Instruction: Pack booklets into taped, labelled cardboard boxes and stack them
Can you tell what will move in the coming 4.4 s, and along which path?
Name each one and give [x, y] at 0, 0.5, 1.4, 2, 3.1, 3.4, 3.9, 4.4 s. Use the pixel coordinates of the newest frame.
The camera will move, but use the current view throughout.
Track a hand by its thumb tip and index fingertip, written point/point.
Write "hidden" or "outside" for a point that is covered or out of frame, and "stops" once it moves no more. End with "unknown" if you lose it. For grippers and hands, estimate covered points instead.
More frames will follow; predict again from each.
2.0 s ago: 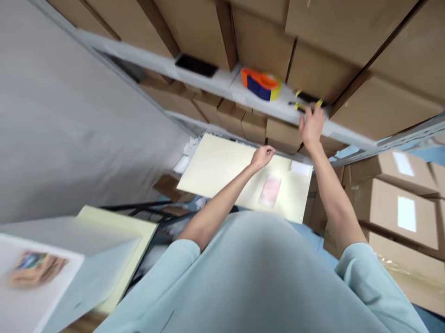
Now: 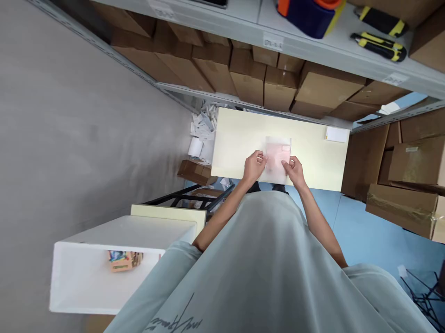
translucent pink plastic sleeve: [277, 158] [239, 151] [231, 130] [241, 145] [228, 126] [226, 123] [231, 130] [231, 130]
small thin booklet: hidden hidden hidden hidden hidden hidden [198, 151] [159, 281]
left hand: [267, 157]/[265, 157] [228, 151]/[229, 147] [235, 139]/[234, 134] [227, 142]/[228, 142] [214, 133]/[219, 123] [213, 135]/[216, 126] [193, 161]/[196, 151] [160, 291]/[154, 279]
right hand: [282, 160]/[286, 160] [236, 151]/[247, 152] [236, 140]/[241, 143] [244, 141]/[250, 142] [231, 127]/[233, 127] [229, 129]/[232, 128] [201, 152]/[207, 148] [167, 280]/[166, 268]

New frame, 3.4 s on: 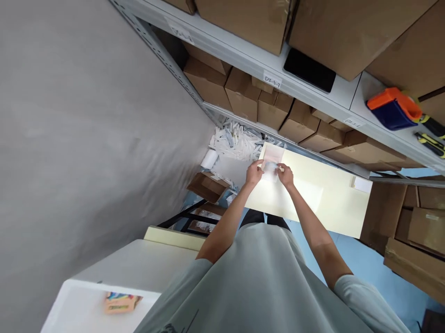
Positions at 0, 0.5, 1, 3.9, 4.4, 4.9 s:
small thin booklet: hidden [262, 193] outside hidden hidden hidden
left hand: [261, 170]/[265, 162] [252, 201]/[256, 191] outside outside outside outside
right hand: [277, 168]/[277, 166] [272, 200]/[271, 192] outside/[223, 329] unknown

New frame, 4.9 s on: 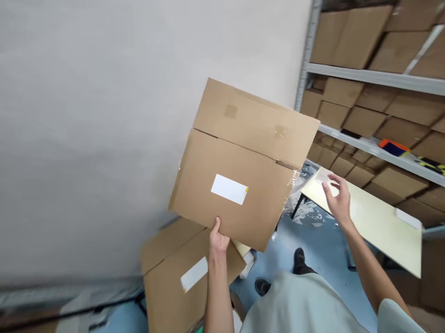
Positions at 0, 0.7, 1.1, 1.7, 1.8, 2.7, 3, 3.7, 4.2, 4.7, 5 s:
brown cardboard box with white label: [240, 162] [399, 180] [395, 181] [410, 167] [415, 164] [418, 160] [417, 161] [408, 158] [402, 156] [398, 165] [399, 165]
left hand: [218, 217]/[220, 210] [351, 176]/[339, 171] [355, 162]/[354, 159] [363, 157]/[365, 162] [370, 157]/[366, 160] [369, 161]/[367, 163] [374, 164]/[371, 168] [376, 168]/[373, 165] [380, 165]/[376, 164] [373, 166]/[370, 170] [374, 166]/[365, 154]
right hand: [323, 183]/[327, 176] outside unknown

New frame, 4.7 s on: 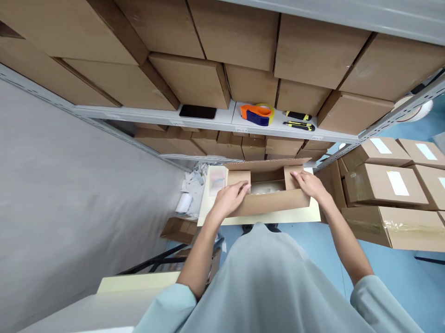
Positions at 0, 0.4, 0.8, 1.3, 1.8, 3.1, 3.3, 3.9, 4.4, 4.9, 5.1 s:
left hand: [248, 186]/[250, 185] [252, 178]/[233, 162] [246, 181]/[244, 182] [238, 187]/[232, 188] [237, 189]/[232, 188] [242, 182]/[238, 180] [241, 182]/[238, 179] [242, 181]/[239, 179] [241, 181]/[239, 179] [243, 150]/[248, 152] [244, 134]/[249, 134]
right hand: [294, 174]/[294, 183] [296, 172]/[305, 160] [298, 175]/[297, 177] [297, 181]/[296, 179] [297, 183]/[299, 182] [301, 189]/[303, 187] [301, 189]/[303, 187] [302, 188]/[302, 188] [301, 187]/[302, 187] [275, 136]/[279, 130] [257, 121]/[258, 112]

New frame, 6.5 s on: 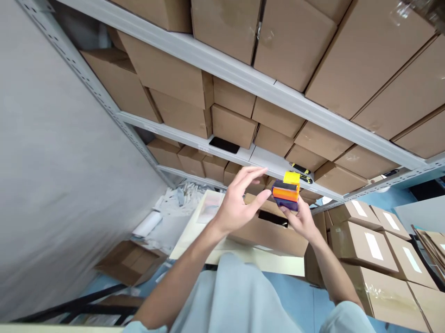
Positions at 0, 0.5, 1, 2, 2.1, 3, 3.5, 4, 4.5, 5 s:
brown cardboard box with white label: [271, 228] [271, 228] [271, 228] [271, 228] [271, 228] [271, 228] [271, 228] [267, 228] [265, 226] [263, 224]
orange and blue tape dispenser: [286, 191] [288, 203] [280, 214] [286, 216] [284, 216] [276, 219] [277, 219] [278, 220] [325, 237] [333, 243]
left hand: [269, 191]/[271, 173] [275, 199]/[280, 197] [267, 202]/[269, 206] [236, 204]/[235, 209] [236, 204]/[234, 209] [233, 207]/[230, 211] [236, 212]/[236, 214] [244, 209]/[242, 209] stops
right hand: [280, 207]/[279, 198] [286, 218]/[285, 215] [281, 231]/[281, 225] [285, 218]/[293, 220] [282, 219]/[291, 222] [271, 220]/[283, 224] [272, 220]/[285, 224] [275, 222]/[284, 229] [328, 240]/[334, 244] [336, 242]/[340, 245]

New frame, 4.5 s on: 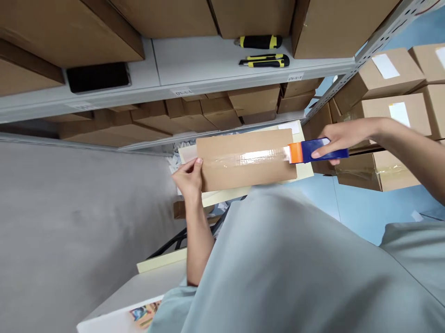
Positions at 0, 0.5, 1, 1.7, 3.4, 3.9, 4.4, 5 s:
brown cardboard box with white label: [245, 160] [240, 159] [240, 160] [222, 170] [242, 159] [243, 162] [243, 161] [240, 164]
orange and blue tape dispenser: [314, 151] [331, 147] [306, 154] [273, 90] [188, 57] stops
left hand: [200, 160]/[198, 158] [201, 160]/[200, 158] [201, 161]/[198, 159] [255, 130]/[263, 108] [225, 159]/[205, 153] [214, 157]/[204, 146] [233, 171]/[224, 154] [196, 166]/[196, 156]
right hand: [314, 158]/[327, 156] [332, 148]/[341, 146] [302, 160]/[313, 157] [280, 106]/[282, 95] [273, 151]/[294, 140] [281, 151]/[294, 136] [274, 163]/[281, 146] [295, 158]/[296, 146]

